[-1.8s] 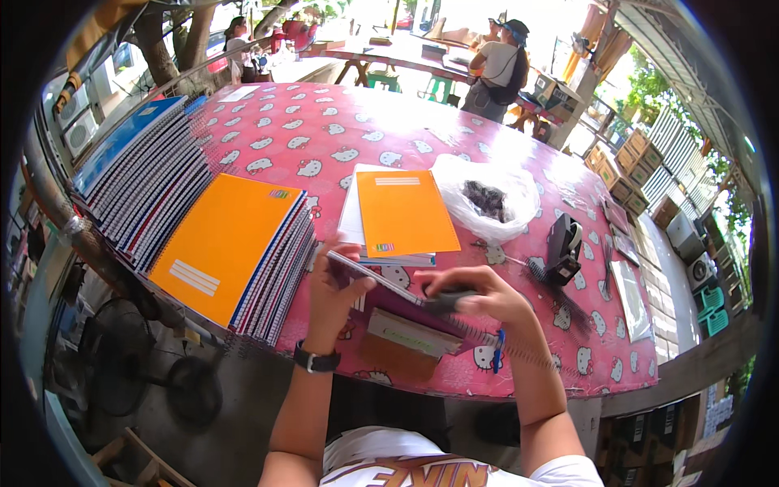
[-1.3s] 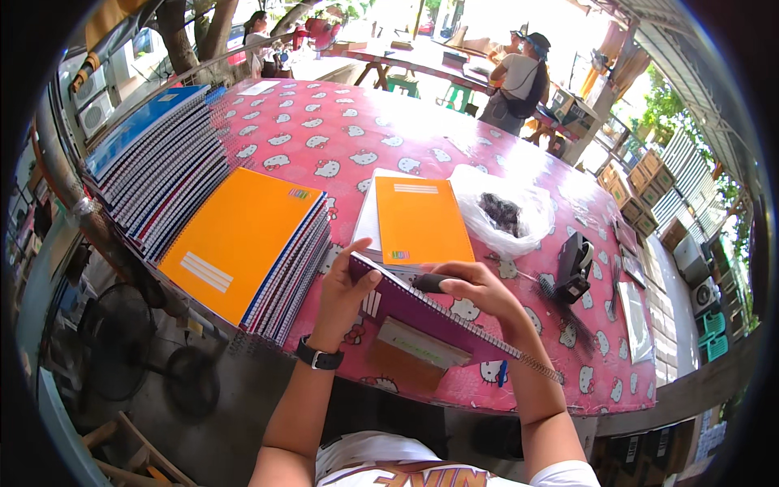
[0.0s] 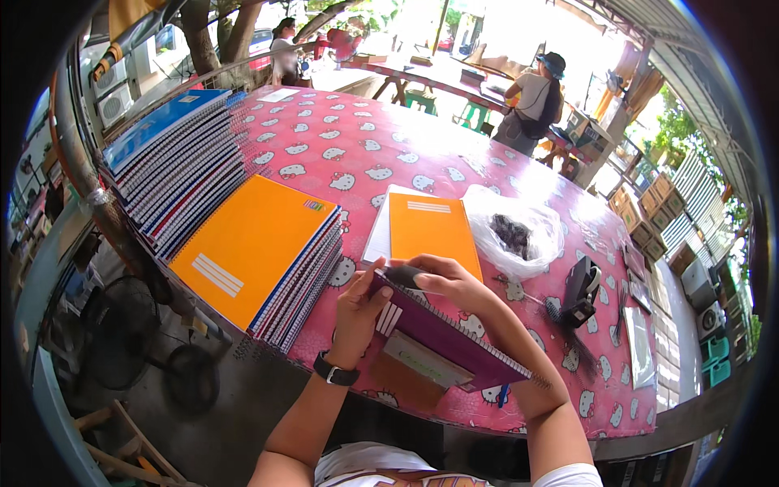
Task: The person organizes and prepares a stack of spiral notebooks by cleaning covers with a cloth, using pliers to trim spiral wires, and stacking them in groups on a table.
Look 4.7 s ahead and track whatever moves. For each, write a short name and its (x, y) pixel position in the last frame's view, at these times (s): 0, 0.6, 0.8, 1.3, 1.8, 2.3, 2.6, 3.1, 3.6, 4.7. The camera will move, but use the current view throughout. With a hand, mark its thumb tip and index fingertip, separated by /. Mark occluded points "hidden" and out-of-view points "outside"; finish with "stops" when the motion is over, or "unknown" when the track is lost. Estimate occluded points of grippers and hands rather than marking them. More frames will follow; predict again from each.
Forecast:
purple spiral notebook: (444, 338) (464, 347) (461, 354) (460, 361) (454, 353) (459, 356) (456, 355) (433, 232) (245, 245) (253, 241)
black curved rubber pad: (404, 275) hidden hidden hidden hidden hidden hidden hidden (443, 327) (443, 327)
black spiral coil: (460, 329) (473, 333) (467, 337) (468, 345) (465, 331) (462, 317) (458, 317) (440, 108) (283, 264) (278, 287)
left hand: (391, 290)/(382, 258) (472, 339)/(479, 319) (472, 346)/(480, 329) (475, 356)/(485, 343) (476, 354)/(474, 336) (480, 336)/(475, 323) (478, 342)/(475, 326) (325, 260)/(261, 218) (185, 249)/(178, 236) (156, 267)/(177, 253)
right hand: (428, 270)/(402, 268) (485, 345)/(499, 320) (480, 351)/(498, 333) (475, 361)/(496, 344) (475, 365)/(493, 340) (481, 343)/(498, 330) (482, 344)/(499, 328) (647, 141)/(641, 107) (325, 200)/(334, 195) (325, 210)/(325, 206)

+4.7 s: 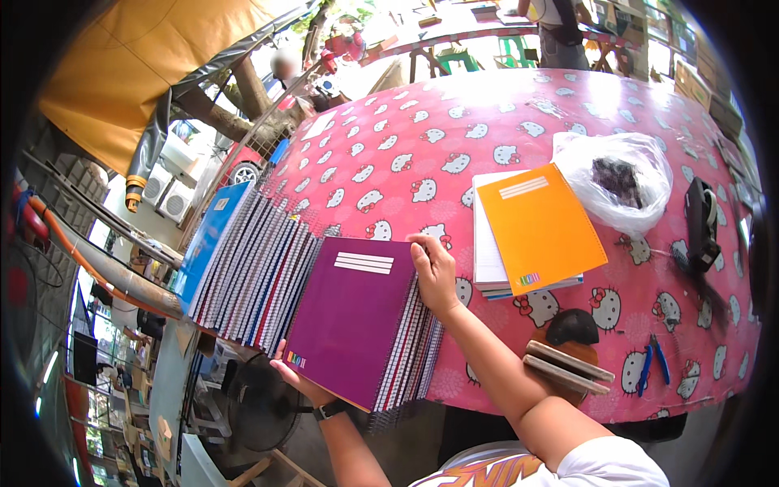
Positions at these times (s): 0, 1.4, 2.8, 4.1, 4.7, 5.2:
wooden slotted notebook stand: (565, 369) (565, 369) (526, 380) (539, 387) stops
left hand: (272, 362)/(287, 340) (408, 362)/(402, 314) (530, 385)/(539, 363) (541, 265)/(536, 250) (551, 268)/(543, 248) (555, 265)/(546, 249)
right hand: (412, 249)/(411, 241) outside (581, 275)/(578, 267) (571, 285)/(567, 264) (568, 288)/(569, 259) (572, 284)/(568, 267)

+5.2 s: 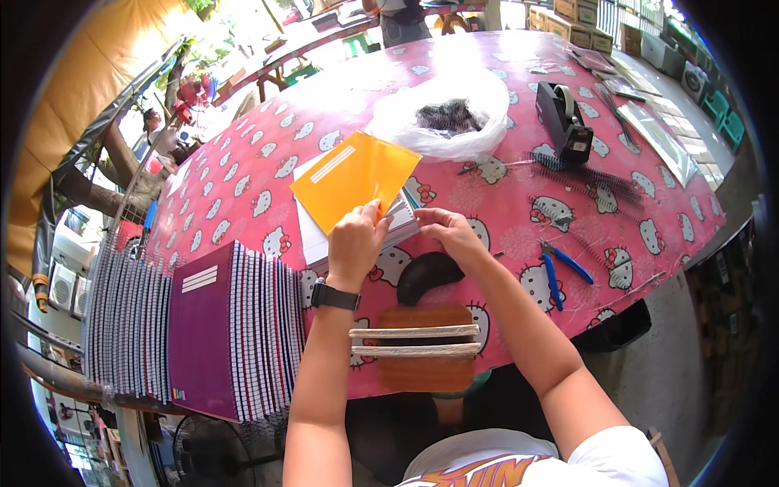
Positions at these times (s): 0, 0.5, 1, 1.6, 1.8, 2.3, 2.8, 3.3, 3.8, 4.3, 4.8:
orange unbound notebook: (354, 180) (361, 180) (336, 195) (411, 109) (466, 103) (426, 157) (488, 200) (502, 195) stops
brown unbound notebook: hidden hidden hidden (354, 208) (348, 201) (337, 212) (343, 202) (358, 199) (358, 196) (355, 195) (350, 193)
left hand: (389, 219)/(376, 207) (389, 221)/(374, 204) (385, 223)/(377, 202) (317, 225)/(293, 225) (311, 226)/(302, 233) (307, 231)/(310, 236) (305, 234)/(310, 238) (324, 234)/(316, 240) (327, 235)/(327, 236) (321, 237)/(325, 234) (316, 237)/(317, 233)
right hand: (421, 231)/(413, 217) (412, 211)/(403, 200) (378, 187)/(382, 181) (464, 142)/(460, 129) (481, 150)/(471, 148) (464, 183)/(464, 173) (526, 184)/(533, 163) (400, 180)/(419, 197) (395, 181)/(411, 193) (405, 173)/(407, 184) (408, 171)/(398, 175)

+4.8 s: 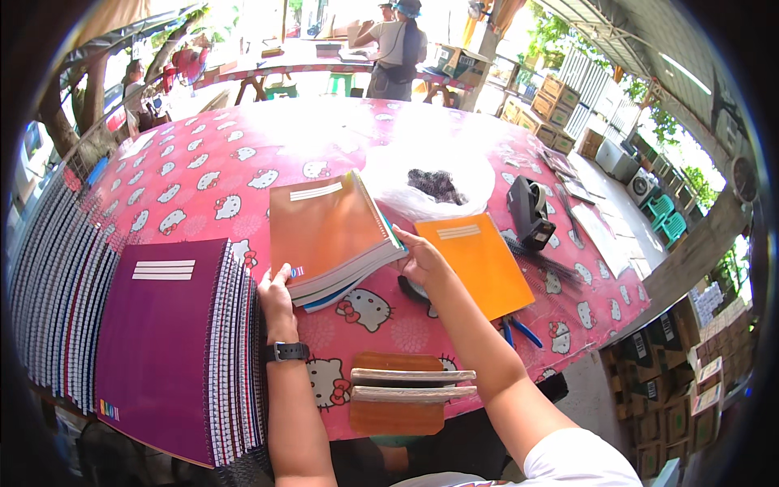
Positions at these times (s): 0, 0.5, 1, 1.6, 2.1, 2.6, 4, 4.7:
orange unbound notebook: (478, 264) (478, 264) (478, 264) (478, 264) (478, 264) (478, 264) (469, 270) (451, 160)
brown unbound notebook: (329, 229) (320, 231) (320, 232) (325, 229) (353, 248) (357, 305) hidden hidden
green unbound notebook: (387, 234) (381, 243) (379, 244) (379, 243) (499, 140) (350, 245) (322, 207) hidden
blue unbound notebook: (399, 243) (393, 253) (387, 240) (398, 231) (555, 163) (405, 225) (356, 266) (282, 168)
left hand: (288, 264)/(285, 260) (274, 269)/(279, 266) (271, 267)/(276, 264) (279, 270)/(277, 264) (310, 274)/(300, 266) (304, 265)/(295, 255) (305, 271)/(312, 270) (204, 241)/(225, 212)
right hand: (397, 224)/(384, 226) (395, 234)/(382, 233) (390, 235)/(382, 233) (394, 235)/(389, 229) (549, 148)/(533, 133) (411, 242)/(408, 240) (493, 256)/(509, 248) (478, 158)/(467, 155)

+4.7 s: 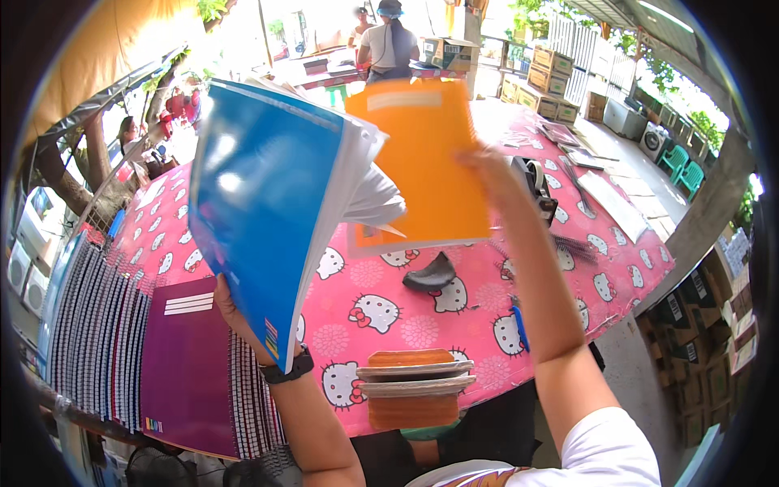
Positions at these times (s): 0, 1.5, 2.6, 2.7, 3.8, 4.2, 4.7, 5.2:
orange unbound notebook: (420, 164) (414, 300) stops
blue unbound notebook: (268, 207) (336, 261) (436, 288) (441, 287) (443, 332) (404, 367) (392, 362) (392, 375)
left hand: (217, 277)/(228, 252) (280, 278)/(291, 273) (340, 313)/(275, 270) (345, 321)/(299, 279) (349, 361)/(332, 335) (280, 378)/(266, 334) (268, 349)/(270, 329) (498, 358)/(472, 326)
right hand: (452, 155)/(444, 153) (431, 244)/(405, 260) (595, 228)/(631, 179) (613, 234)/(646, 181) (486, 367)/(487, 358) (498, 390)/(488, 323) (518, 263)/(521, 258) (568, 270)/(560, 240)

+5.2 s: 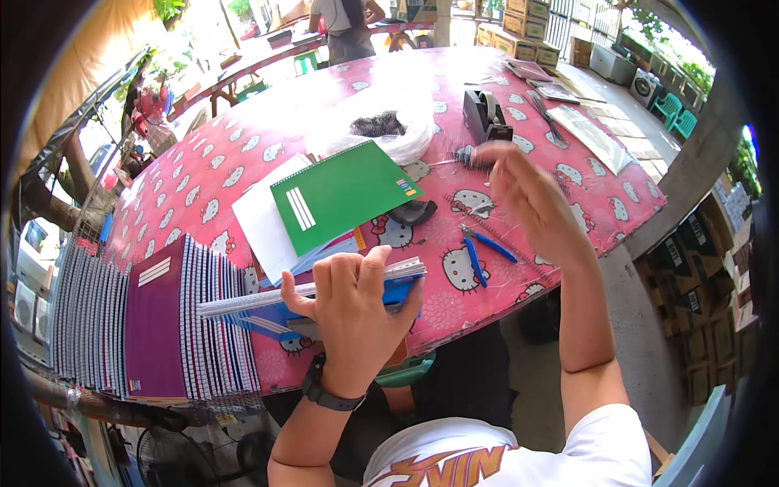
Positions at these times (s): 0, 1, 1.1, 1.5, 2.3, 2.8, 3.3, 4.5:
black curved rubber pad: (413, 212) (413, 212) (413, 212) (413, 212) (413, 212) (413, 212) (442, 226) (340, 271)
green unbound notebook: (344, 196) (344, 196) (344, 196) (344, 196) (308, 180) (304, 202) stops
blue unbound notebook: (304, 307) (300, 303) (297, 304) (300, 304) (295, 306) (289, 305) (283, 309) (320, 312)
black spiral coil: (517, 183) (442, 275) (443, 277) (463, 294) (454, 301) (458, 308) (452, 305) (496, 286)
left hand: (425, 289)/(383, 252) (400, 282)/(399, 266) (405, 285)/(396, 264) (417, 307)/(411, 288) (412, 311)/(407, 291) (415, 302)/(410, 291) (415, 295)/(405, 288) (372, 298)/(339, 291)
right hand: (494, 183)/(478, 150) (441, 287)/(423, 265) (439, 283)/(418, 255) (473, 236)/(477, 211) (363, 179)/(360, 172) (399, 204)/(411, 198) (448, 227)/(447, 205) (436, 247)/(402, 249)

